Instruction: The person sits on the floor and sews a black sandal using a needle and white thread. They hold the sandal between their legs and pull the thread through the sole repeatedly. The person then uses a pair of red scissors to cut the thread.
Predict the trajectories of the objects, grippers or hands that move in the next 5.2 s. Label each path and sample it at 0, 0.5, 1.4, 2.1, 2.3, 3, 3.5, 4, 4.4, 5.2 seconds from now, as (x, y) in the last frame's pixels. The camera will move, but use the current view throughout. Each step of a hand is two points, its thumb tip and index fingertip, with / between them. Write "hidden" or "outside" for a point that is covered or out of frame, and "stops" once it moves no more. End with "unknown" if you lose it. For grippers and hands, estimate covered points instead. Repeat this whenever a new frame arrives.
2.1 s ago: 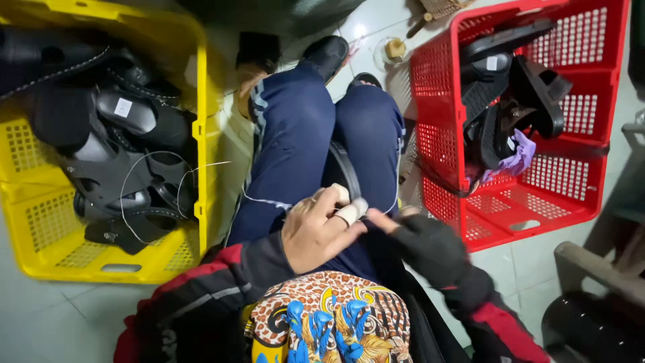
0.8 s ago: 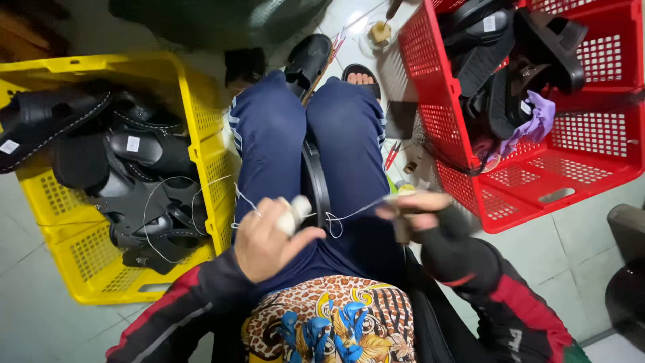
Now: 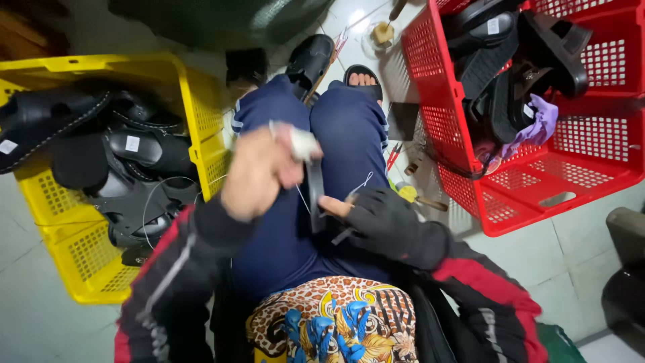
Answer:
black sandal with partly stitched sole: (314, 188) (317, 188) (321, 210) (324, 216) (323, 220) (317, 221) (321, 222) (321, 214) (320, 215) (334, 204)
sewing awl needle with handle: (345, 234) (347, 212) (348, 246) (360, 262) (388, 261) (363, 265) (349, 277) (346, 245) (348, 245) (364, 240)
white thread: (300, 196) (292, 196) (237, 243) (249, 255) (259, 256) (248, 259) (309, 253) (293, 231) (261, 215) (247, 248)
left hand: (290, 129)/(310, 150) (297, 200)/(278, 164) (316, 266)/(295, 259) (333, 267)/(326, 254) (346, 272)/(341, 268) (325, 276)/(299, 261) (293, 189)/(312, 211) (278, 208)/(263, 184) (330, 262)/(316, 228) (334, 246)/(326, 235)
right hand: (347, 224)/(331, 199) (357, 220)/(338, 201) (348, 263)/(346, 236) (371, 274)/(353, 255) (401, 272)/(378, 258) (374, 279)/(367, 252) (336, 259)/(328, 238) (356, 256)/(340, 238) (360, 257)/(338, 235) (368, 253)/(362, 232)

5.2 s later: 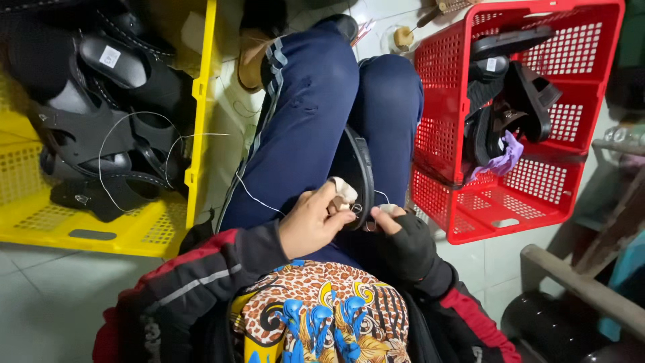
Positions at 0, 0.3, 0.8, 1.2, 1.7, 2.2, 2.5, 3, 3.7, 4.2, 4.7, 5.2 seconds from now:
black sandal with partly stitched sole: (355, 173) (351, 173) (349, 180) (350, 178) (352, 177) (362, 173) (354, 172) (349, 160) (347, 183) (345, 188) stops
sewing awl needle with handle: (373, 216) (377, 221) (365, 222) (373, 233) (372, 222) (368, 203) (377, 201) (352, 221) (362, 238) (397, 249) (405, 279) (367, 264)
white thread: (257, 200) (261, 202) (277, 197) (275, 189) (362, 173) (342, 178) (302, 144) (288, 160) (247, 226) (263, 215) (269, 221) (310, 226)
left hand: (352, 212)/(344, 202) (361, 220)/(348, 217) (352, 242)/(347, 242) (349, 234)/(325, 215) (377, 114)/(380, 144) (340, 193)/(332, 151) (348, 219)/(341, 178) (350, 234)/(336, 209) (338, 235)/(334, 217) (355, 258)/(360, 246) (335, 267)/(326, 263) (301, 233)/(306, 229)
right hand: (374, 229)/(374, 207) (391, 236)/(375, 212) (377, 232)/(366, 212) (371, 249)/(376, 202) (363, 206)/(360, 182) (379, 213)/(366, 189) (385, 212)/(369, 186) (356, 237)/(348, 211) (350, 248)/(360, 226) (392, 267)/(382, 241) (397, 267)/(392, 254) (355, 265)/(350, 248)

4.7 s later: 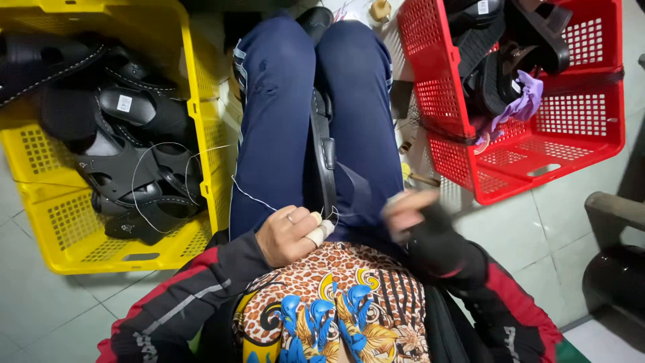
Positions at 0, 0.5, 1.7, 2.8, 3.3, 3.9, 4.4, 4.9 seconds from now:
sewing awl needle with handle: (401, 232) (369, 229) (344, 196) (356, 204) (361, 220) (353, 208) (365, 220) (364, 201)
white thread: (256, 200) (298, 198) (256, 172) (247, 199) (258, 191) (258, 191) (310, 193) (249, 173)
left hand: (330, 233)/(322, 232) (281, 201)/(289, 200) (326, 206)/(314, 176) (326, 215)/(319, 182) (339, 218)/(333, 219) (331, 224)/(322, 227) (297, 195)/(303, 206) (319, 203)/(304, 195)
right hand: (390, 222)/(382, 209) (356, 232)/(349, 217) (356, 202)/(339, 180) (354, 210)/(347, 192) (376, 231)/(359, 210) (360, 224)/(356, 203) (352, 218)/(346, 207) (341, 199)/(340, 200)

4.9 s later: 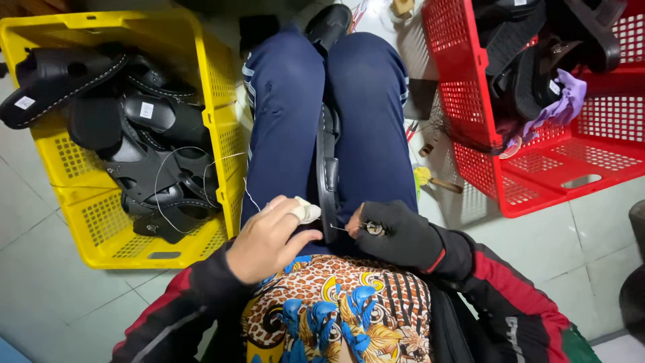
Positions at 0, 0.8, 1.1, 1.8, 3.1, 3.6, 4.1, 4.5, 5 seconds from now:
black sandal with partly stitched sole: (328, 169) (329, 167) (330, 156) (315, 178) (321, 168) (334, 185) (336, 180) stops
sewing awl needle with handle: (369, 229) (348, 215) (350, 224) (361, 266) (347, 230) (387, 234) (363, 234) (357, 258) (436, 248)
white thread: (252, 200) (261, 185) (263, 195) (247, 222) (252, 226) (263, 224) (268, 224) (264, 230) (266, 231)
left hand: (322, 232)/(308, 221) (328, 226)/(317, 195) (343, 230)/(336, 204) (340, 316)/(354, 269) (326, 232)/(322, 211) (353, 240)/(342, 218) (345, 259)/(336, 263) (341, 272)/(327, 272) (341, 267)/(327, 264)
right hand: (345, 227)/(345, 227) (362, 226)/(342, 203) (353, 236)/(346, 211) (355, 289)/(347, 256) (344, 246)/(339, 218) (396, 251)/(382, 227) (373, 257)/(361, 230) (370, 266)/(361, 249) (414, 261)/(402, 252)

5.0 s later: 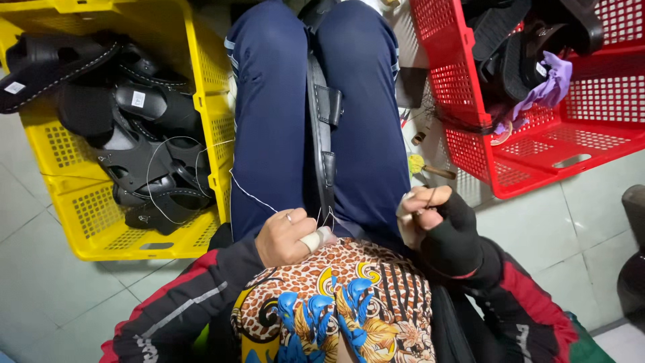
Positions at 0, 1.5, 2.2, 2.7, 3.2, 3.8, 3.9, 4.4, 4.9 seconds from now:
sewing awl needle with handle: (423, 206) (345, 203) (365, 206) (361, 210) (410, 234) (381, 216) (369, 214) (407, 171) (399, 163)
white thread: (254, 199) (259, 169) (242, 202) (247, 203) (269, 191) (263, 194) (269, 195) (254, 198) (253, 206)
left hand: (331, 235)/(317, 234) (333, 212)/(323, 175) (331, 212)/(333, 205) (340, 218)/(337, 190) (360, 213)/(350, 183) (235, 184)/(229, 165) (240, 188)/(225, 148) (374, 218)/(370, 192) (371, 202)/(359, 191)
right hand: (401, 221)/(390, 213) (355, 211)/(336, 190) (350, 217)/(359, 202) (353, 222)/(347, 199) (404, 244)/(398, 202) (365, 225)/(364, 200) (350, 226)/(351, 195) (379, 182)/(413, 137) (359, 158)/(417, 119)

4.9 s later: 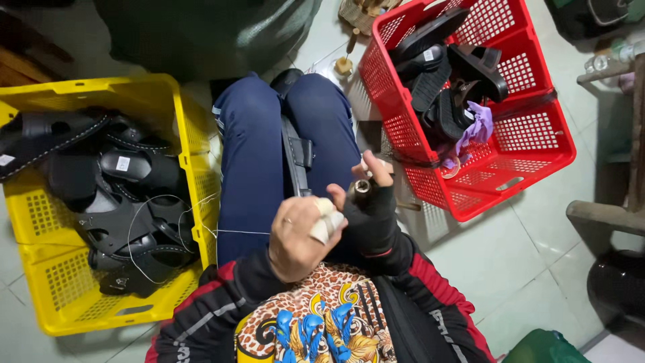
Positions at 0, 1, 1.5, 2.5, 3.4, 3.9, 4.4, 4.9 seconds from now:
black sandal with partly stitched sole: (295, 156) (295, 156) (295, 156) (297, 173) stops
sewing awl needle with handle: (362, 188) (328, 215) (336, 208) (331, 240) (335, 221) (327, 242) (338, 253) (323, 236)
left hand: (342, 219)/(331, 211) (334, 258)/(335, 251) (342, 233)/(335, 217) (310, 254)/(301, 206) (316, 254)/(299, 203) (316, 254)/(296, 202) (315, 254)/(293, 206) (287, 236)/(285, 234)
right hand: (330, 187)/(370, 151) (326, 290)/(330, 172) (321, 241)/(339, 196) (309, 248)/(305, 250) (324, 232)/(326, 210) (339, 256)/(325, 234) (340, 253)/(331, 252) (336, 242)/(317, 227)

